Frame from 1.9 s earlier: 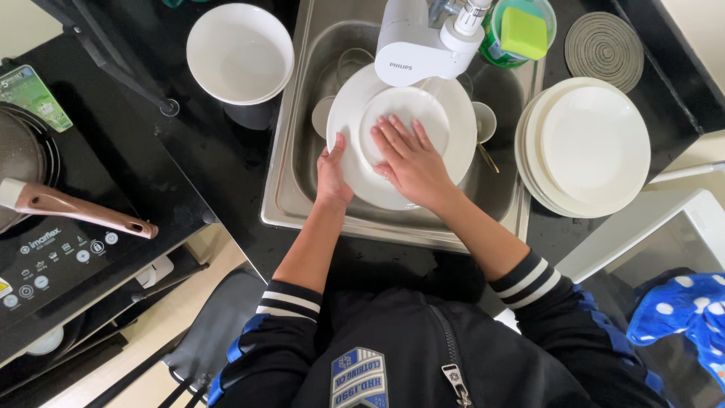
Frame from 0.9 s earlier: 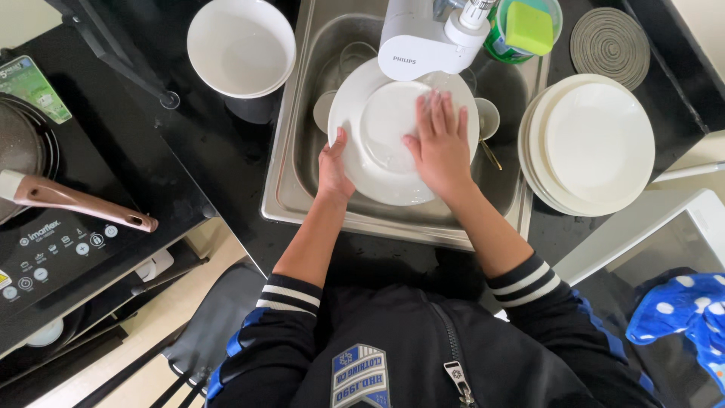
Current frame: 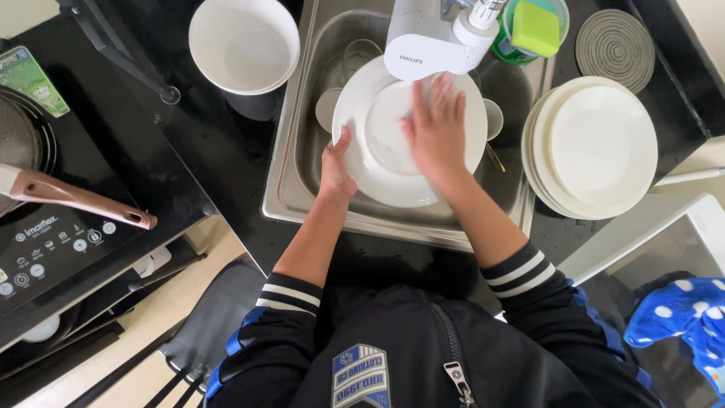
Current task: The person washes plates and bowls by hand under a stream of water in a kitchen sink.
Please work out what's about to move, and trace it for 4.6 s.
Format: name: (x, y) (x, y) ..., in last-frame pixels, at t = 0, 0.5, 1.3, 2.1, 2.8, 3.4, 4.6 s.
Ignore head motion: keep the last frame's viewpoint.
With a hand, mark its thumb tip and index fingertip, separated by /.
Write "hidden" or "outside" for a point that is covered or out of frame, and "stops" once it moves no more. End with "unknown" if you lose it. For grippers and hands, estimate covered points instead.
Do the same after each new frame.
right hand: (402, 123)/(413, 86) (409, 114)/(425, 80) (395, 107)/(400, 71) (394, 115)/(395, 84) (393, 140)/(402, 101) (388, 148)/(390, 113) (375, 156)/(366, 124)

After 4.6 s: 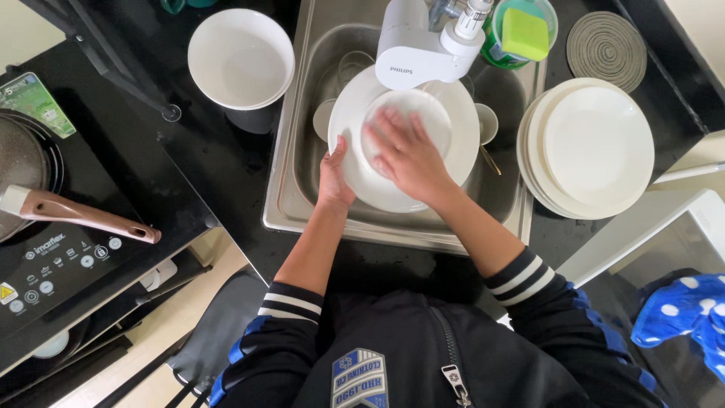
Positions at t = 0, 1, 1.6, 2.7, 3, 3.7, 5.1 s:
large white dinner plate: (403, 137) (428, 148) (591, 126) (411, 147) stops
left hand: (344, 135)/(353, 144) (358, 140)/(373, 145) (365, 146)/(395, 162) (360, 174)/(373, 149) (354, 168)/(370, 144) (355, 158)/(372, 143) (354, 147)/(371, 142)
right hand: (371, 164)/(362, 134) (474, 136)/(476, 131) (635, 194)/(663, 166) (426, 237)/(419, 178) (389, 180)/(390, 136) (392, 139)/(407, 99) (385, 137)/(401, 97)

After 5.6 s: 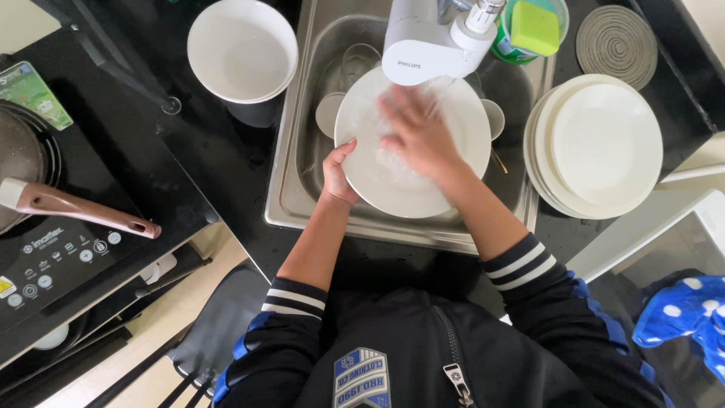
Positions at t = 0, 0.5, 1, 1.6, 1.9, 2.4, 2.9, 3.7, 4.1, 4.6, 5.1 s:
large white dinner plate: (412, 141) (411, 142) (411, 140) (415, 143) (414, 144) (409, 136) (411, 137) (441, 141) (433, 141) (382, 153) (365, 154)
left hand: (355, 139)/(375, 139) (353, 135)/(376, 137) (347, 131)/(377, 133) (345, 127)/(377, 130) (344, 127)/(377, 131) (341, 124)/(372, 123) (340, 125)/(367, 127) (382, 148)/(377, 144) (379, 148)/(377, 150) (330, 134)/(326, 135) (316, 135)/(313, 138)
right hand: (377, 144)/(374, 104) (374, 167)/(368, 126) (374, 144)/(377, 102) (368, 132)/(369, 90) (368, 131)/(361, 92) (401, 138)/(413, 96) (463, 130)/(492, 102) (469, 145)/(496, 102) (466, 150)/(500, 112) (420, 175)/(444, 152) (412, 174)/(429, 152)

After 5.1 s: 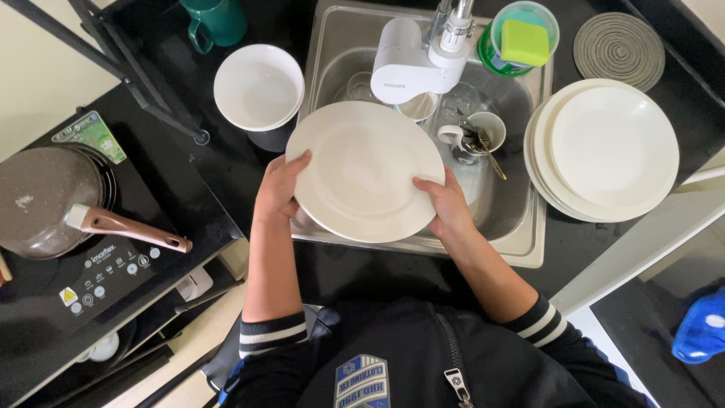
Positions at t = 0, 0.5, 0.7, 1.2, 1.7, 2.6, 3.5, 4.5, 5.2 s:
large white dinner plate: (365, 171) (288, 118) (262, 99) (250, 90) (248, 80) stops
small white plate: (614, 145) (614, 145) (614, 145) (614, 145) (614, 145) (612, 147) (659, 152) (392, 156) (411, 161)
left hand: (317, 157)/(317, 160) (228, 146)/(232, 150) (213, 137)/(208, 145) (216, 138)/(211, 132) (218, 133)/(211, 131) (238, 134)/(222, 131) (244, 134)/(238, 130) (340, 161)/(347, 163) (358, 162)/(373, 159)
right hand: (411, 187)/(429, 166) (438, 190)/(434, 168) (489, 181)/(488, 163) (640, 183)/(659, 176) (618, 189)/(649, 196) (621, 184)/(676, 198) (700, 189)/outside (402, 172)/(423, 139) (363, 174)/(358, 138)

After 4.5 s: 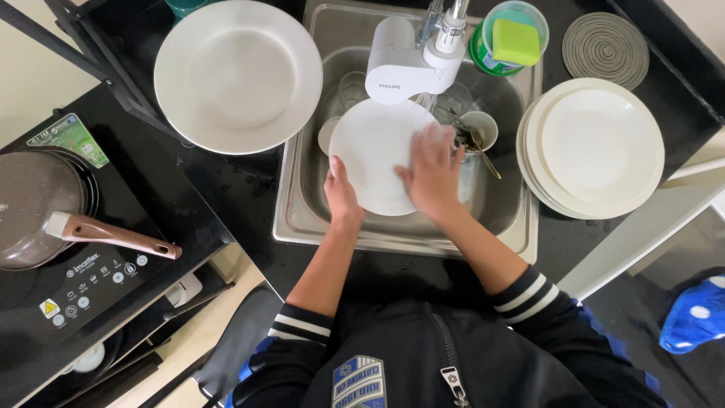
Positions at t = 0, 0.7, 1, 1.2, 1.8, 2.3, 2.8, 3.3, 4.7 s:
small white plate: (386, 156) (405, 160) (406, 158) (402, 156) (401, 155) (401, 158) (400, 157) (399, 153) (408, 161)
left hand: (334, 161)/(341, 163) (352, 162)/(367, 159) (351, 158)/(369, 156) (347, 158)/(364, 155) (348, 157)/(365, 154) (349, 158)/(365, 156) (347, 158)/(367, 155) (345, 154)/(369, 150) (364, 146)/(385, 157)
right hand: (396, 172)/(417, 138) (358, 175)/(352, 138) (365, 173)/(360, 137) (362, 191)/(355, 153) (373, 181)/(367, 144) (374, 185)/(371, 147) (375, 192)/(368, 158) (374, 175)/(376, 138) (392, 169)/(406, 142)

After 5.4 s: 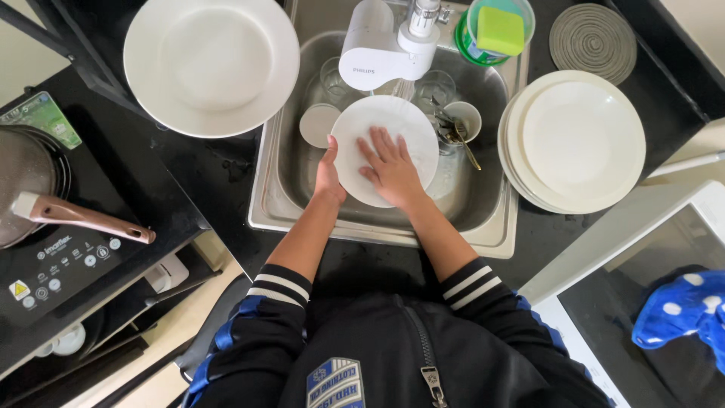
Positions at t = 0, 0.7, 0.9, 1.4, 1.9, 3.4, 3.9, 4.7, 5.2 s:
right hand: (352, 171)/(353, 139) (379, 149)/(401, 117) (357, 168)/(357, 138) (360, 149)/(373, 114) (364, 151)/(380, 116) (370, 142)/(385, 111) (361, 157)/(364, 126) (349, 178)/(348, 145) (362, 158)/(375, 122)

